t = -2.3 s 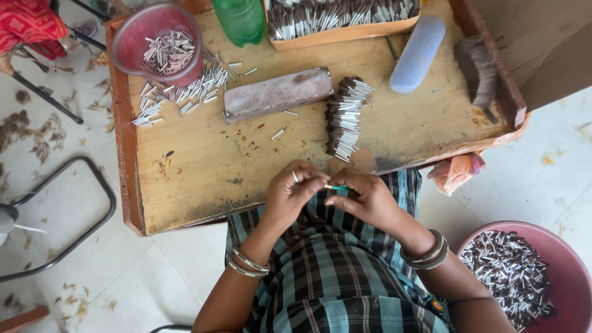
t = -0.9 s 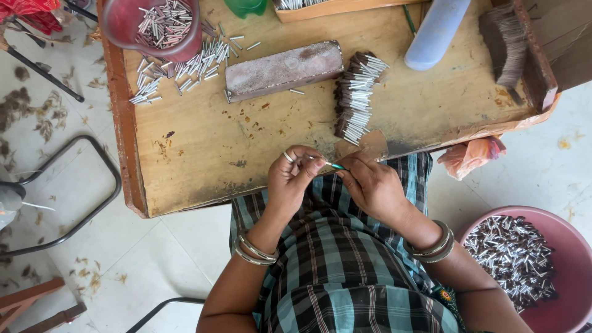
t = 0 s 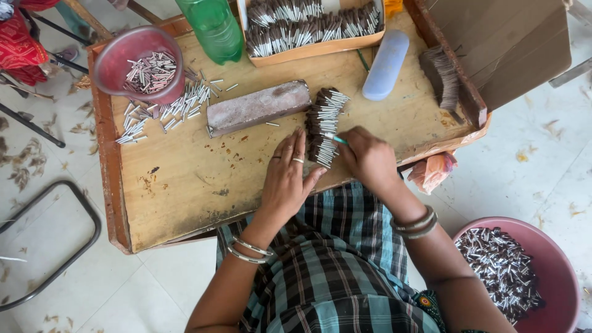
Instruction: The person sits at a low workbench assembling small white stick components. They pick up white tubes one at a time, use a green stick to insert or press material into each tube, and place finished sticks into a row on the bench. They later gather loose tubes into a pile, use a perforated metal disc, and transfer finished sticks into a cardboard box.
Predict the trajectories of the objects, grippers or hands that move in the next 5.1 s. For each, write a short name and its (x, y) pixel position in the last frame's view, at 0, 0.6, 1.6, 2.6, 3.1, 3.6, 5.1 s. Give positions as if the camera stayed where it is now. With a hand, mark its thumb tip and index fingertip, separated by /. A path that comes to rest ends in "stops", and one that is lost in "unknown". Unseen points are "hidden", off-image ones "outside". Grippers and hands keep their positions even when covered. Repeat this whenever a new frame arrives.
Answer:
thin green stick: (340, 141) (383, 111) (358, 103) (379, 114) stops
large bunch of white tubes with brown bristles: (324, 135) (324, 135) (324, 135) (343, 126) (350, 134) (353, 136) (322, 149)
single white tube with brown bristles: (327, 135) (356, 129) hidden hidden hidden hidden hidden
left hand: (322, 165)/(298, 131) (283, 159)/(268, 135) (294, 104)/(294, 79) (330, 99)/(332, 76) (337, 168)/(346, 116) (344, 142)/(341, 137) (331, 157)/(330, 134)
right hand: (337, 144)/(341, 139) (381, 116)/(387, 107) (352, 104)/(360, 93) (383, 111)/(364, 91) (395, 122)/(372, 98) (390, 129)/(373, 105) (358, 152)/(364, 121)

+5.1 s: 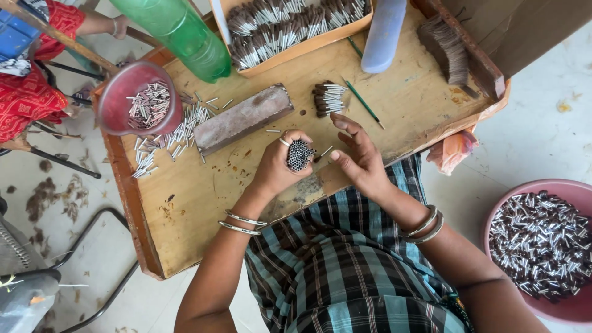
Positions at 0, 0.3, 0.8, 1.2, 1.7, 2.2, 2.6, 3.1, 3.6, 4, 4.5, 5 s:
large bunch of white tubes with brown bristles: (299, 155) (297, 176) (296, 207) (295, 229) (301, 234) (305, 231) (308, 229) (327, 209) hidden hidden hidden hidden
left hand: (313, 161)/(306, 139) (316, 187)/(308, 151) (312, 221)/(308, 195) (315, 230)/(313, 205) (320, 234)/(321, 218) (316, 239)/(316, 220) (326, 239)/(319, 218) (275, 239)/(286, 194) (281, 248)/(300, 195) (330, 203)/(322, 191) (321, 213)/(314, 193) (291, 236)/(299, 192)
right hand: (333, 155)/(336, 121) (304, 207)/(285, 174) (300, 237)/(264, 210) (305, 257)/(263, 218) (307, 258)/(273, 228) (301, 243)/(270, 226) (311, 284)/(279, 214) (282, 306)/(231, 245) (286, 252)/(246, 186) (275, 227)/(242, 161) (268, 203)/(245, 136) (263, 261)/(243, 228)

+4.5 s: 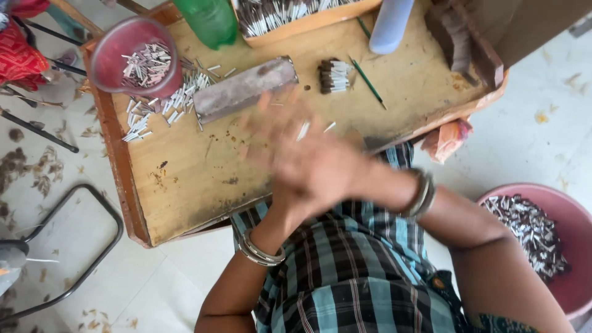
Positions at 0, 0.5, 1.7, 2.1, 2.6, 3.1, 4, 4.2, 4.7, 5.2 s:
large bunch of white tubes with brown bristles: hidden hidden (304, 172) (295, 164) (297, 160) (295, 170) (308, 156) (331, 128) outside outside
left hand: (323, 173)/(317, 154) (295, 186)/(305, 144) (325, 166)/(315, 149) (315, 159)/(310, 148) (312, 154)/(307, 144) (318, 160)/(306, 148) (328, 165)/(329, 145) (330, 130)/(342, 111) outside outside
right hand: (276, 147)/(256, 78) (260, 218)/(244, 180) (327, 202)/(315, 136) (294, 207)/(281, 202) (290, 212)/(280, 210) (318, 211)/(317, 176) (314, 201)/(303, 192) (325, 184)/(315, 174) (372, 106)/(371, 93) (376, 102)/(375, 92)

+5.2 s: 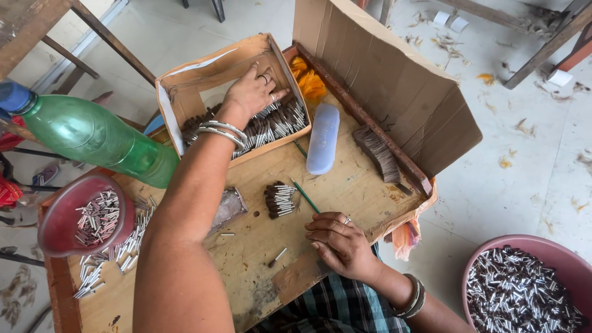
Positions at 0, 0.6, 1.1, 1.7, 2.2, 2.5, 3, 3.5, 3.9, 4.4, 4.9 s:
small bunch of white tubes with brown bristles: (280, 199) (280, 199) (280, 199) (276, 220) (285, 243) (284, 245) (280, 262) (278, 260) (287, 245) (292, 246) (286, 245)
single white tube with brown bristles: (278, 256) (278, 256) (278, 256) (288, 247) hidden hidden hidden hidden hidden hidden hidden
left hand: (263, 98)/(288, 90) (259, 117)/(273, 86) (252, 117)/(254, 87) (285, 268)/(274, 256) (285, 267)/(267, 233) (284, 265)/(276, 238) (269, 287)/(261, 272) (280, 284)/(260, 251) (288, 267)/(277, 243) (286, 259)/(281, 253) (294, 233)/(290, 227)
right hand: (315, 244)/(311, 236) (315, 243)/(311, 236) (303, 242)/(305, 213) (279, 230)/(271, 214) (301, 237)/(291, 215) (307, 248)/(301, 237) (310, 285)/(294, 271) (289, 261)/(287, 252) (310, 247)/(297, 230) (313, 251)/(301, 229) (283, 251)/(276, 219)

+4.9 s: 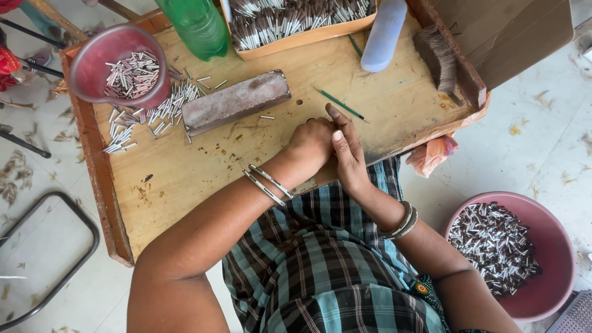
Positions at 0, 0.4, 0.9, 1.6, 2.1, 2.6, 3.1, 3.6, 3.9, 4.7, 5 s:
small bunch of white tubes with brown bristles: (327, 144) (322, 143) hidden hidden (291, 208) (304, 213) (313, 206) hidden hidden (302, 205) (311, 205)
left hand: (333, 139)/(329, 134) (331, 155)/(326, 152) (303, 184)/(311, 179) (301, 199)/(309, 191) (307, 206)/(313, 196) (317, 211)/(315, 197) (303, 232)/(287, 195) (260, 243)/(254, 170) (321, 197)/(314, 186) (326, 201)/(315, 190) (325, 198)/(319, 189)
right hand: (336, 134)/(332, 109) (323, 176)/(331, 134) (293, 212)/(273, 182) (293, 233)/(273, 197) (297, 234)/(277, 198) (303, 253)/(281, 189) (268, 233)/(246, 162) (268, 250)/(238, 175) (266, 267)/(235, 186) (307, 216)/(297, 195) (319, 226)/(316, 195)

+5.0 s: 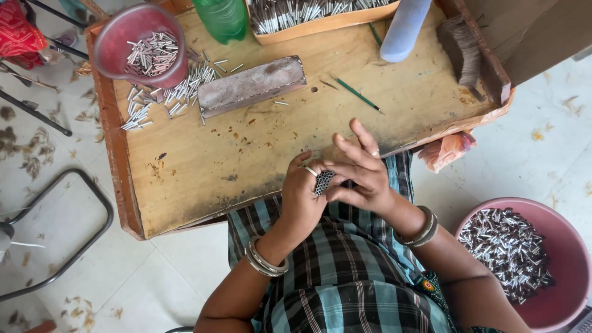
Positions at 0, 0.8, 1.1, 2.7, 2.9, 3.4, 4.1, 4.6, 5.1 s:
small bunch of white tubes with brown bristles: (323, 181) (320, 172) hidden outside hidden hidden hidden hidden hidden
rectangular pinkish-grey stone block: (252, 86) (252, 86) (252, 86) (252, 86) (252, 86) (252, 86) (268, 79) (308, 98) (282, 111)
left hand: (337, 176)/(331, 166) (331, 169)/(329, 161) (328, 169)/(331, 156) outside outside (354, 137)/(332, 95) (296, 159)/(274, 125) (275, 213)/(244, 173) unknown
right hand: (330, 203)/(328, 171) (324, 221)/(325, 208) (317, 195)/(314, 186) (377, 98)/(379, 96) (390, 87)/(394, 78) (335, 105)/(328, 81) (281, 103)/(273, 68) (312, 127)/(319, 96) (290, 161)/(303, 120)

